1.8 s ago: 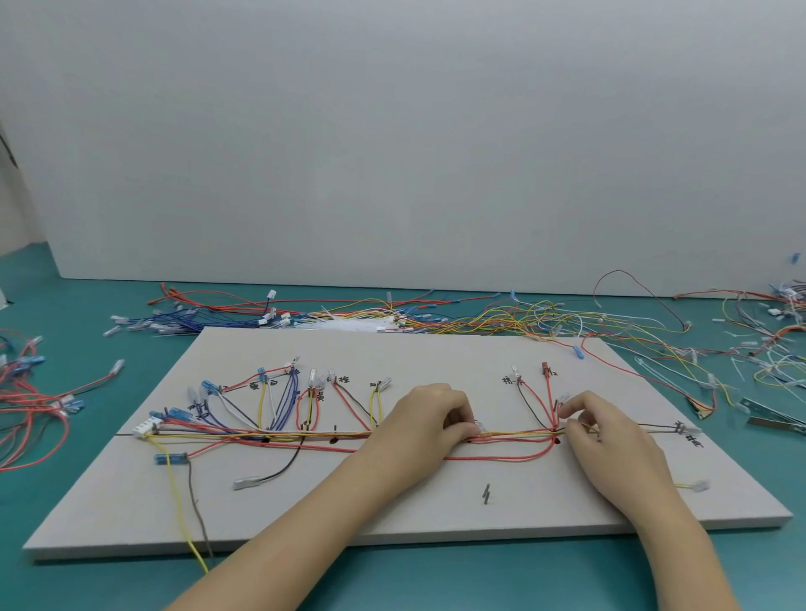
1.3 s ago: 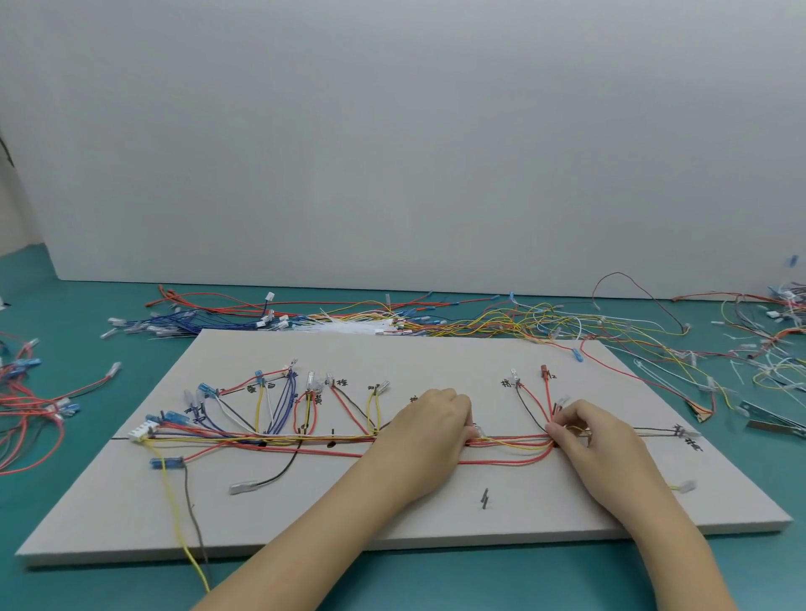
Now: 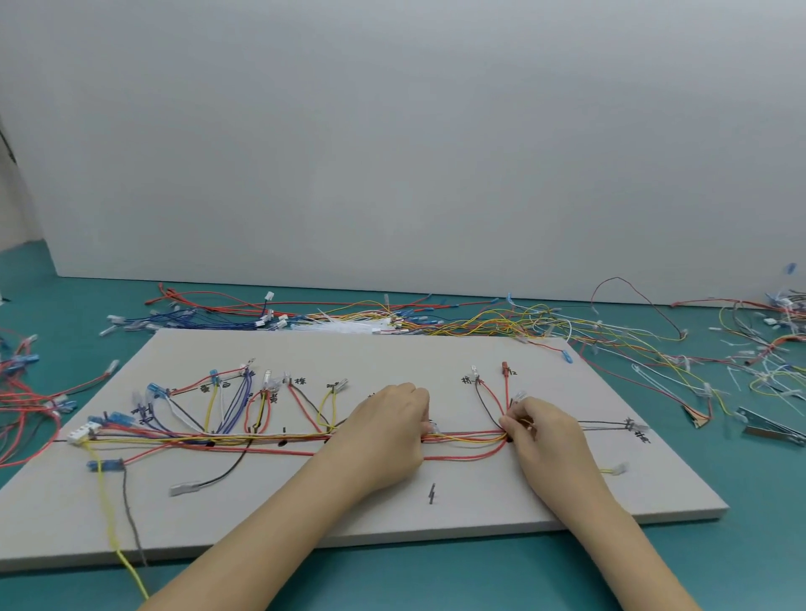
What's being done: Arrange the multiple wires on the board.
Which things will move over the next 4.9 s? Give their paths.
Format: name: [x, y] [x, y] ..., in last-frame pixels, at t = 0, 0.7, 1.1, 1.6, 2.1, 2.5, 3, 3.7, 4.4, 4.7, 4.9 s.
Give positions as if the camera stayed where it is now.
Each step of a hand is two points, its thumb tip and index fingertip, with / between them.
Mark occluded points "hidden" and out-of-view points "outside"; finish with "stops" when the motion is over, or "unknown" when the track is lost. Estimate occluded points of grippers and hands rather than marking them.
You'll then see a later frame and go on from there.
long yellow wire: [438, 438] [440, 431] [413, 407] [391, 422] [386, 435] stops
red and brown wires with white connector: [428, 427] [432, 426] [388, 399] [366, 411] stops
left hand: [430, 414]/[424, 418] [436, 415]/[423, 422] [384, 384]/[363, 408] [348, 412]/[335, 418] [352, 433]/[341, 427] [357, 431]/[344, 427] [359, 430]/[350, 425] [359, 423]/[331, 422] [344, 421]/[323, 444] [334, 412]/[316, 427] [335, 405]/[318, 425]
right hand: [506, 420]/[509, 429] [618, 403]/[610, 397] [631, 408]/[614, 393] [618, 401]/[620, 396] [624, 412]/[633, 418] [635, 407]/[632, 416] [633, 406]/[633, 410] [636, 397]/[632, 406] [415, 398]/[434, 419] [425, 407]/[440, 424] [424, 409]/[443, 425]

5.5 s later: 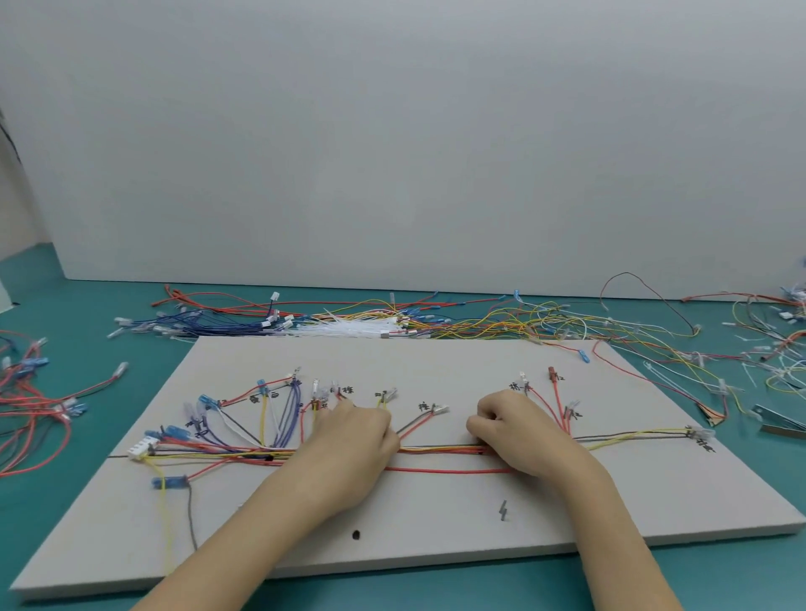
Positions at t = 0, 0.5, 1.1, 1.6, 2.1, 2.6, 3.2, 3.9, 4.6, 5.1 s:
white wiring board: [413, 445] [473, 446] [468, 445] [468, 445] [468, 445] [496, 445] stops
yellow and black wire pair: [180, 542] [180, 542] [180, 542] [180, 542] [180, 542] [180, 542] [180, 542] [350, 556] [422, 390] [420, 402]
left hand: [385, 417]/[372, 443] [439, 422]/[429, 447] [313, 374]/[323, 374] [287, 367]/[298, 369] [239, 383]/[220, 405] [259, 388]/[225, 402] [269, 386]/[248, 401] [342, 518]/[339, 496] [385, 383]/[364, 402] [338, 394]/[340, 400]
right hand: [474, 422]/[498, 431] [526, 424]/[550, 436] [427, 396]/[451, 419] [436, 425]/[458, 435] [438, 428]/[459, 438] [465, 434]/[486, 440] [462, 415]/[492, 437] [467, 401]/[489, 429] [458, 408]/[435, 422] [496, 412]/[475, 430]

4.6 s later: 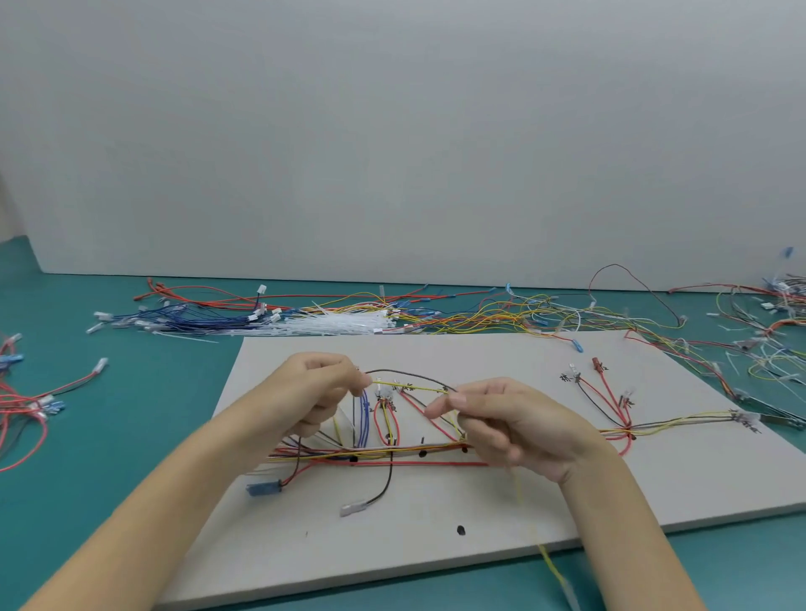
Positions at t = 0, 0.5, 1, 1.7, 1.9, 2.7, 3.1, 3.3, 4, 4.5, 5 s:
yellow and black wire pair: [413, 382] [411, 394] [406, 422] [424, 465] [423, 471] [438, 481] [443, 491] [442, 494] [441, 502] [439, 496] [437, 497]
left hand: [375, 376]/[354, 395] [327, 387]/[329, 393] [314, 406]/[295, 410] [290, 458]/[290, 457] [280, 458]/[269, 457] [302, 442]/[290, 493] [304, 483]/[246, 495] [305, 487]/[246, 511] [307, 482]/[248, 508] [320, 450]/[283, 496] [306, 472]/[246, 493]
right hand: [449, 399]/[426, 414] [487, 403]/[466, 422] [525, 413]/[492, 418] [564, 463]/[551, 475] [566, 478]/[563, 486] [596, 492]/[579, 489] [610, 514]/[602, 501] [610, 507]/[596, 496] [604, 514]/[595, 503] [530, 528]/[552, 512] [567, 496]/[567, 487]

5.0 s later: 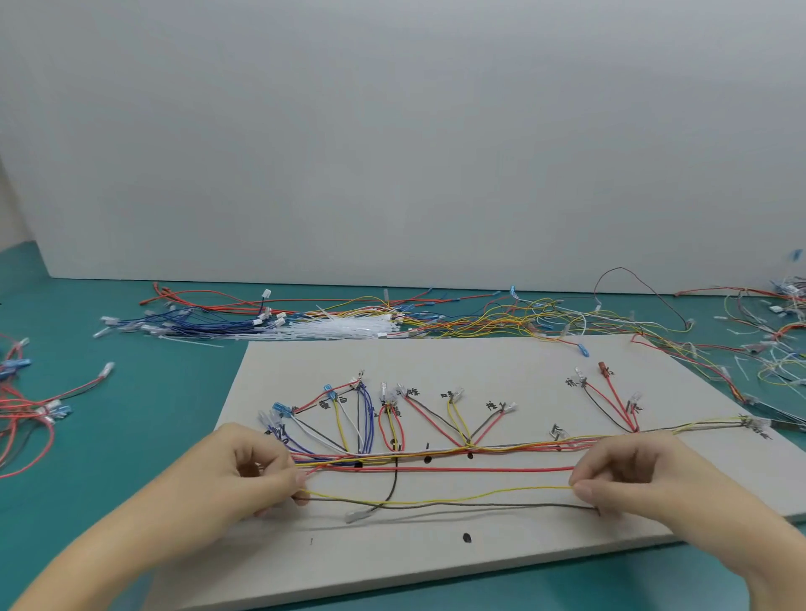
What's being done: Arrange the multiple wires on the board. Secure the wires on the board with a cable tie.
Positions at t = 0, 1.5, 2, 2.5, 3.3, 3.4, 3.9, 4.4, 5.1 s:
yellow and black wire pair: [441, 503] [428, 518] [368, 524] [371, 519] [421, 514] [419, 514] [419, 508] stops
white cable tie: hidden hidden hidden hidden hidden hidden [361, 326] [370, 324] [378, 336]
left hand: [309, 478]/[249, 499] [292, 512]/[234, 517] [298, 516]/[278, 506] [369, 532]/[380, 508] [367, 524]/[367, 518] [367, 522]/[367, 520] [358, 503]/[353, 520] [362, 504]/[357, 518] [370, 499]/[362, 498]
right hand: [573, 503]/[573, 493] [486, 492]/[473, 489] [375, 508]/[372, 515] [371, 508]/[370, 513] [362, 331]/[359, 336] [361, 335]/[361, 341] [358, 324]/[363, 324] [386, 327]/[394, 326] [385, 318]/[382, 315]

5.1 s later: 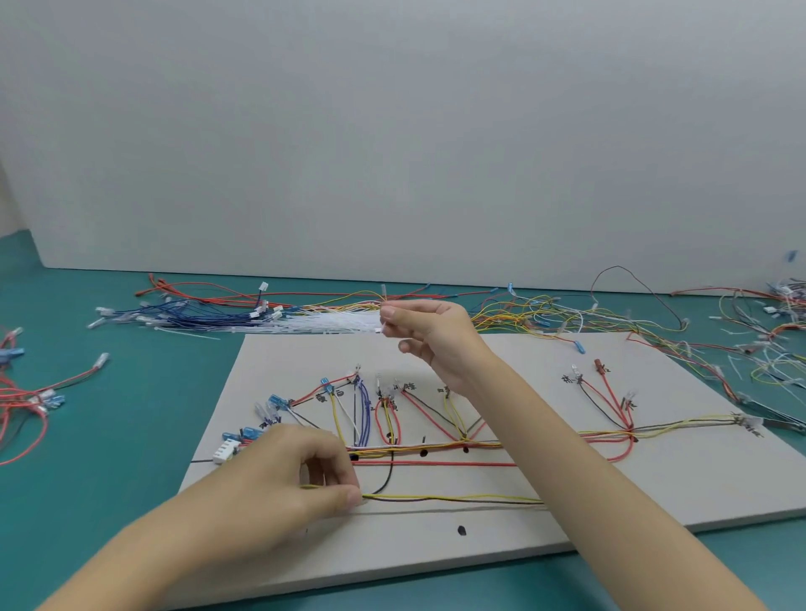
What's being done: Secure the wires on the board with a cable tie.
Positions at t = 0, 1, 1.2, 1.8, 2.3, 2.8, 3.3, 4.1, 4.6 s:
yellow and black wire pair: [418, 498] [422, 511] [424, 513] [428, 508] [431, 504] [444, 495] [453, 500] [472, 496] [480, 508]
white cable tie: [375, 330] [436, 427] [442, 431] [450, 497] [450, 505] [447, 500] [464, 434] [447, 482] [448, 478]
left hand: [365, 492]/[358, 490] [360, 493]/[373, 513] [363, 496]/[380, 504] [347, 495]/[405, 486] [401, 602]/[367, 580] [434, 472]/[439, 479] [434, 472]/[439, 477] outside/[437, 550] [472, 485]/[452, 498]
right hand: [382, 312]/[380, 308] [440, 389]/[435, 380] [442, 395]/[440, 386] [434, 445]/[430, 437] [431, 455]/[424, 448] [434, 451]/[429, 449] [484, 383]/[480, 371] [441, 445]/[436, 439] [443, 461]/[439, 450]

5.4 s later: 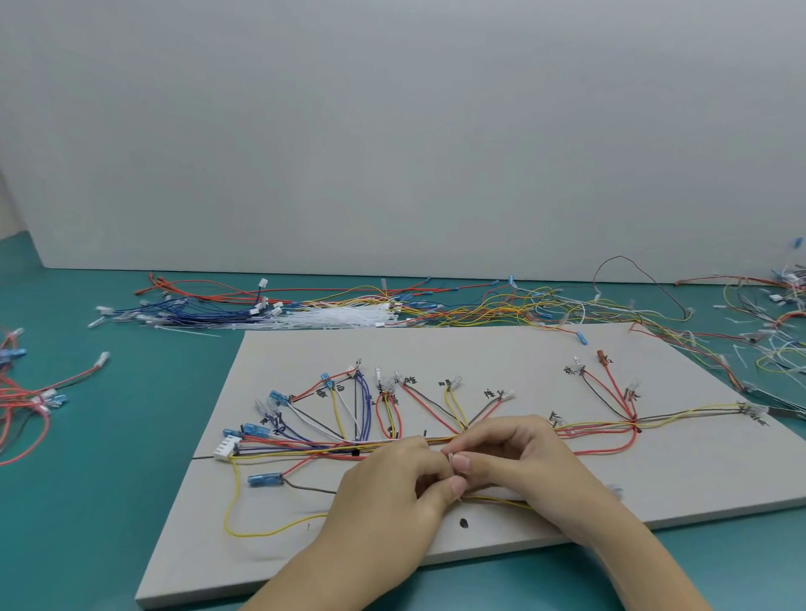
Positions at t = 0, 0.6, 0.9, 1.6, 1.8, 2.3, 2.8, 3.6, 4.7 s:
white cable tie: [452, 469] [454, 470] [458, 478] [458, 477] [460, 473] [459, 474] [460, 476] [457, 480] [463, 486]
left hand: [468, 472]/[457, 472] [478, 482]/[459, 481] [477, 488]/[458, 481] [469, 476]/[453, 478] [471, 478]/[457, 473] [469, 473]/[455, 471] [467, 474]/[454, 471] [467, 476]/[459, 471] [462, 493]/[469, 481]
right hand: [454, 462]/[443, 455] [451, 463]/[447, 463] [452, 466]/[449, 464] [457, 463]/[454, 463] [458, 457]/[454, 457] [455, 456]/[448, 460] [456, 456]/[452, 464] [453, 470]/[451, 468] [456, 456]/[458, 465]

